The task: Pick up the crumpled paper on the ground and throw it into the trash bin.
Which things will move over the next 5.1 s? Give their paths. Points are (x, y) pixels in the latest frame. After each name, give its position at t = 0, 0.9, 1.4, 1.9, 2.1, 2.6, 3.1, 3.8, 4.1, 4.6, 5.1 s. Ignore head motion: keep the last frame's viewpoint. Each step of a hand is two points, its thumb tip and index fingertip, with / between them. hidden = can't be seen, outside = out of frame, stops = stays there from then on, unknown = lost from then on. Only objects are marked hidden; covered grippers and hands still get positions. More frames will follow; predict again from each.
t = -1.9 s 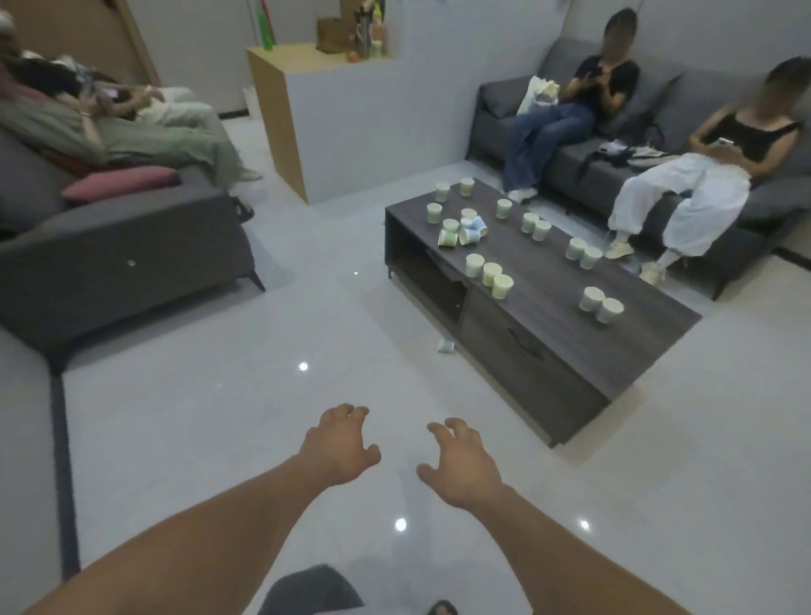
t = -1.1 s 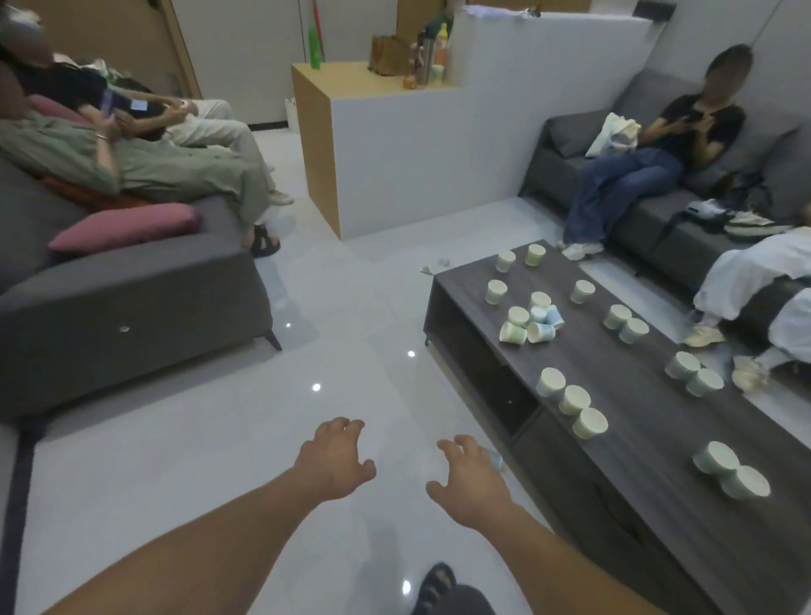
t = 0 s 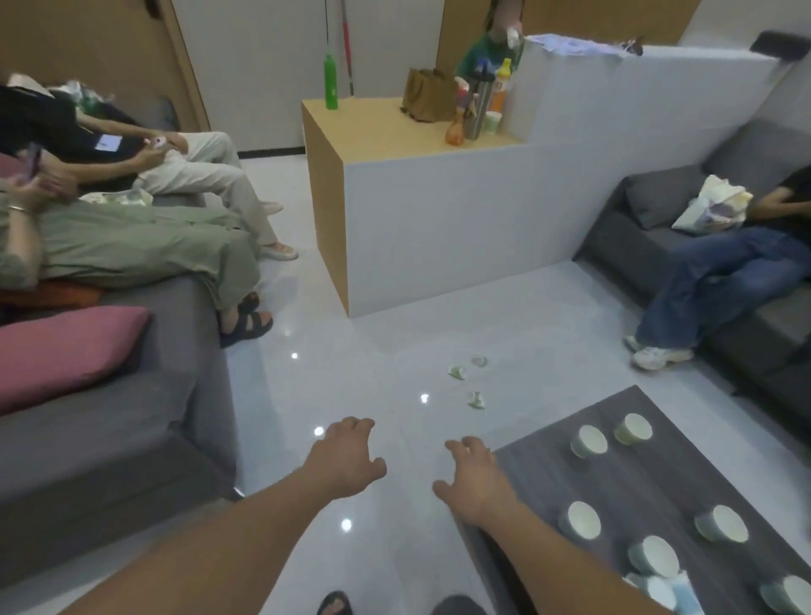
crumpled green paper cup: (476, 399) (476, 399) (476, 399) (476, 399) (474, 398) (456, 358) (446, 349) (511, 283) (522, 273) (525, 331) (493, 539)
crumpled green paper cup: (456, 373) (456, 373) (456, 373) (456, 373) (456, 373) (456, 373) (453, 373) (529, 308) (532, 299) (505, 366) (431, 586)
left hand: (383, 456)/(368, 417) (465, 273)/(459, 264) (470, 306)/(470, 305) (459, 382)/(460, 378) (461, 383)/(458, 381) (457, 356)/(457, 356) (447, 345)/(447, 346) (515, 276)/(511, 283) (527, 266)/(524, 275) (531, 326)/(524, 332) (504, 540)/(496, 529)
right hand: (434, 478)/(449, 436) (490, 304)/(501, 299) (485, 334)/(498, 337) (471, 397)/(488, 399) (467, 399)/(481, 402) (455, 372)/(470, 363) (453, 374)/(458, 372) (525, 305)/(536, 309) (526, 293)/(541, 303) (497, 354)/(517, 376) (430, 559)/outside

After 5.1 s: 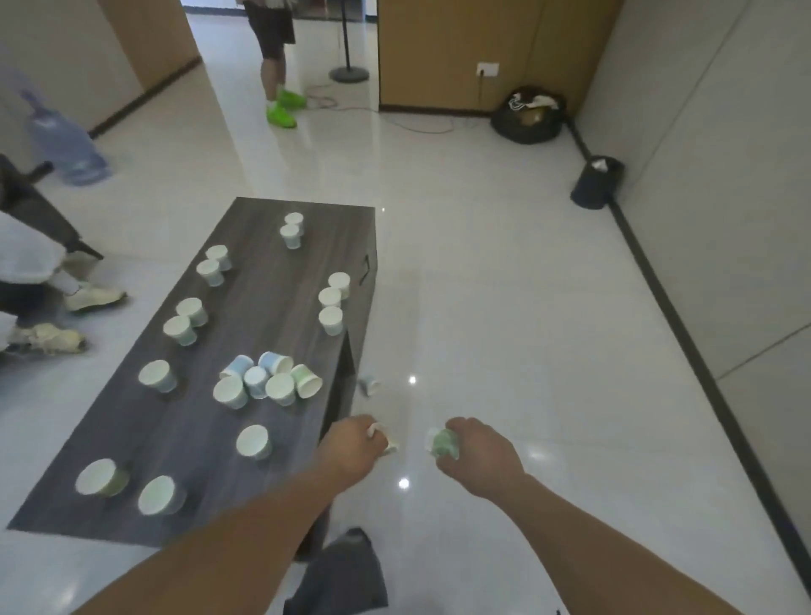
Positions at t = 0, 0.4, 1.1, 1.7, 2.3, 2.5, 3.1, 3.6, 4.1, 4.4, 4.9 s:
crumpled green paper cup: (381, 439) (447, 304) (580, 192) (609, 139) (642, 101) (643, 97) (633, 98) (614, 139) (600, 152) (600, 152) hidden
crumpled green paper cup: (444, 443) (496, 329) (606, 223) (640, 164) (666, 118) (666, 111) (646, 113) (619, 150) hidden hidden hidden
left hand: (376, 431)/(373, 445) (440, 306)/(439, 316) (571, 196)/(570, 205) (603, 143)/(602, 149) (638, 103)/(636, 107) (643, 98)/(638, 103) (633, 100)/(631, 103) (614, 139)/(611, 142) (608, 159)/(604, 152) (606, 132)/(600, 125) (606, 90)/(594, 84)
right hand: (437, 457)/(446, 427) (489, 332)/(500, 316) (605, 222)/(611, 219) (636, 162)/(643, 161) (666, 115)/(669, 116) (666, 107)/(667, 108) (645, 109)/(647, 111) (618, 147)/(621, 150) (608, 162)/(613, 157) (613, 135)/(617, 132) (614, 95)/(609, 89)

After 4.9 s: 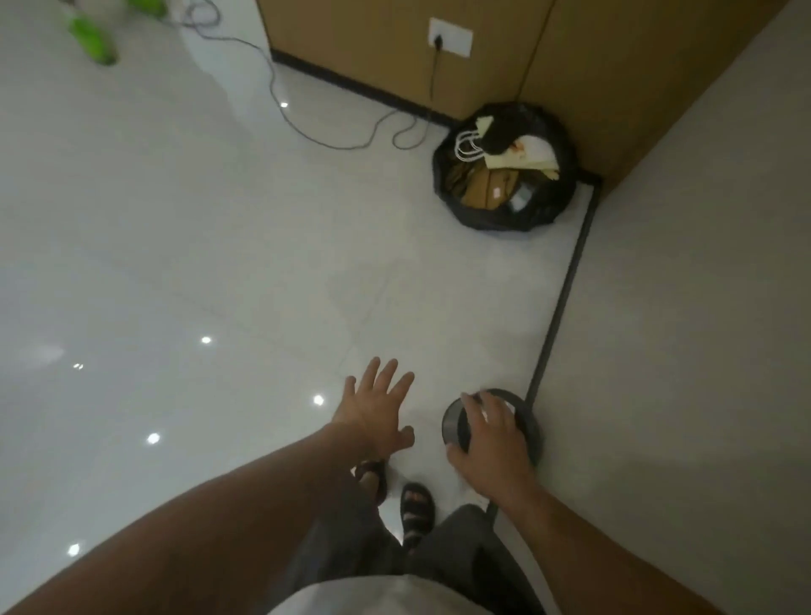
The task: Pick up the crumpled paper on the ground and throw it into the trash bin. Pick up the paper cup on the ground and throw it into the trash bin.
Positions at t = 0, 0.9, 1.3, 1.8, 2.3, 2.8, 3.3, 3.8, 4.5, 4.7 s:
left hand: (413, 425)/(409, 366) outside outside unknown
right hand: (444, 440)/(465, 390) outside outside unknown

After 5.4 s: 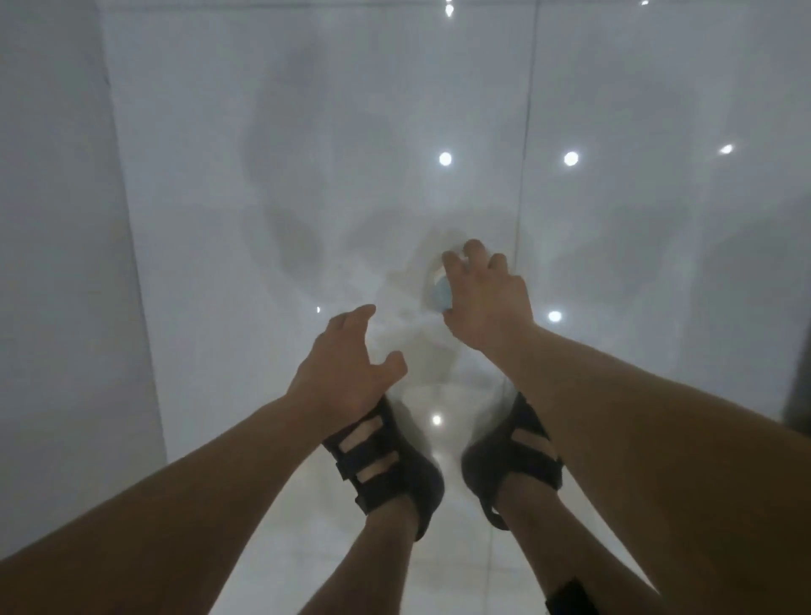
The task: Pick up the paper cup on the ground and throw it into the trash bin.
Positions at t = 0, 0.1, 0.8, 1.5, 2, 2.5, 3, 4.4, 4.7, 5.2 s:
right hand: (453, 304)/(453, 252) (461, 307)/(465, 266) unknown

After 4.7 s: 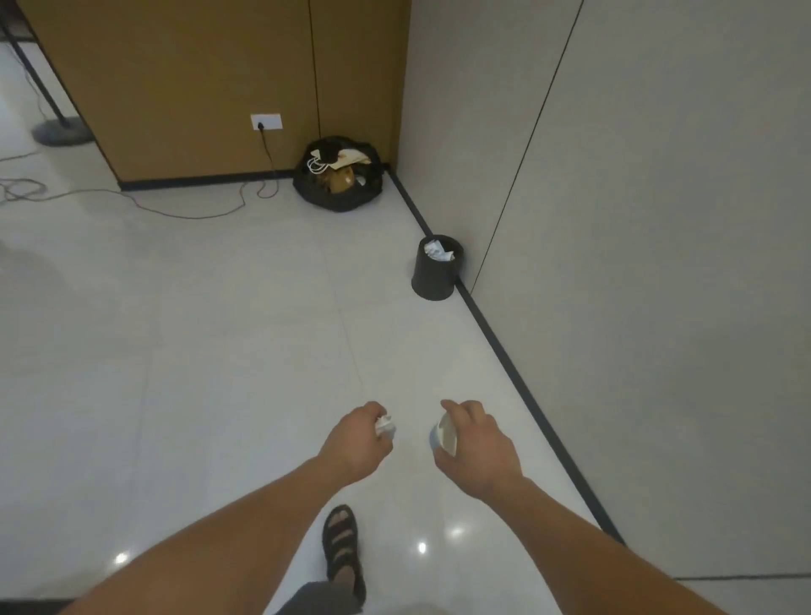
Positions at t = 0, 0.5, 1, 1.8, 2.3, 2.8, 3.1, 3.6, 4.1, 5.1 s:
crumpled blue paper cup: (385, 426) (412, 262) (444, 188) (438, 233) hidden hidden hidden hidden hidden hidden
blue and white paper cup: (442, 435) (447, 276) (473, 197) (447, 236) (447, 245) (447, 245) (447, 245) hidden hidden hidden
left hand: (389, 430)/(384, 415) (414, 262)/(412, 255) (446, 189)/(443, 187) (441, 234)/(441, 233) (442, 258)/(440, 254) (426, 219)/(419, 220) (409, 177)/(399, 171) (388, 180)/(365, 179) (390, 255)/(364, 267) outside
right hand: (435, 445)/(443, 399) (441, 276)/(450, 253) (469, 198)/(474, 183) (444, 240)/(450, 231) (441, 263)/(450, 246) (436, 225)/(446, 212) (418, 184)/(421, 174) (404, 175)/(385, 161) (391, 236)/(356, 228) (260, 557)/(186, 601)

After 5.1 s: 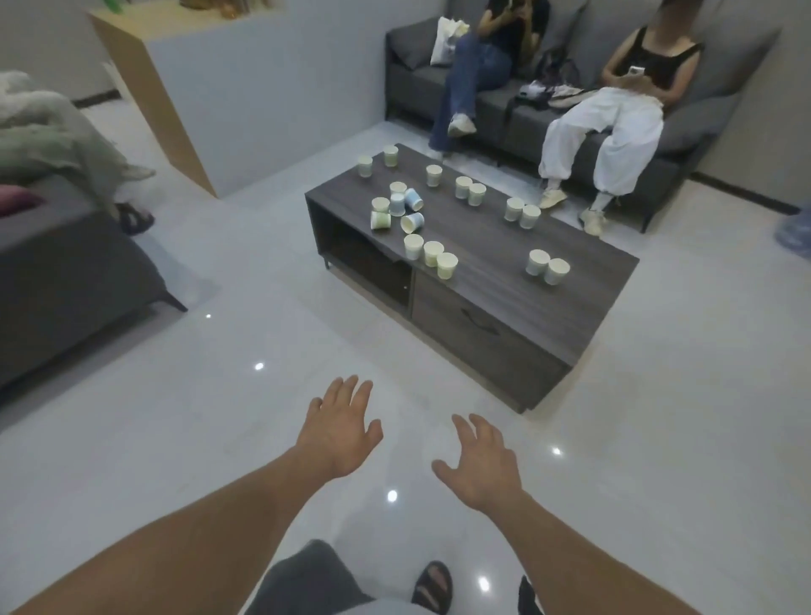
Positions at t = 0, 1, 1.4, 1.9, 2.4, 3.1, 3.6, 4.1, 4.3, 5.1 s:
green and white paper cup: (446, 265) (446, 265) (445, 267) (420, 267) (399, 263) (405, 209) (468, 258) (577, 561) outside hidden
green and white paper cup: (433, 254) (433, 254) (433, 254) (433, 254) (429, 255) (451, 227) (486, 313) outside outside hidden
left hand: (376, 416)/(366, 377) (402, 250)/(397, 230) (424, 275)/(416, 261) (421, 277)/(417, 263) (405, 275)/(392, 246) (402, 220)/(410, 195) (456, 267)/(487, 244) (542, 565)/(631, 573) outside unknown
right hand: (434, 456)/(457, 411) (437, 246)/(459, 233) (435, 271)/(452, 256) (410, 259)/(422, 258) (423, 260)/(432, 244) (442, 227)/(463, 216) (472, 305)/(513, 307) outside outside unknown

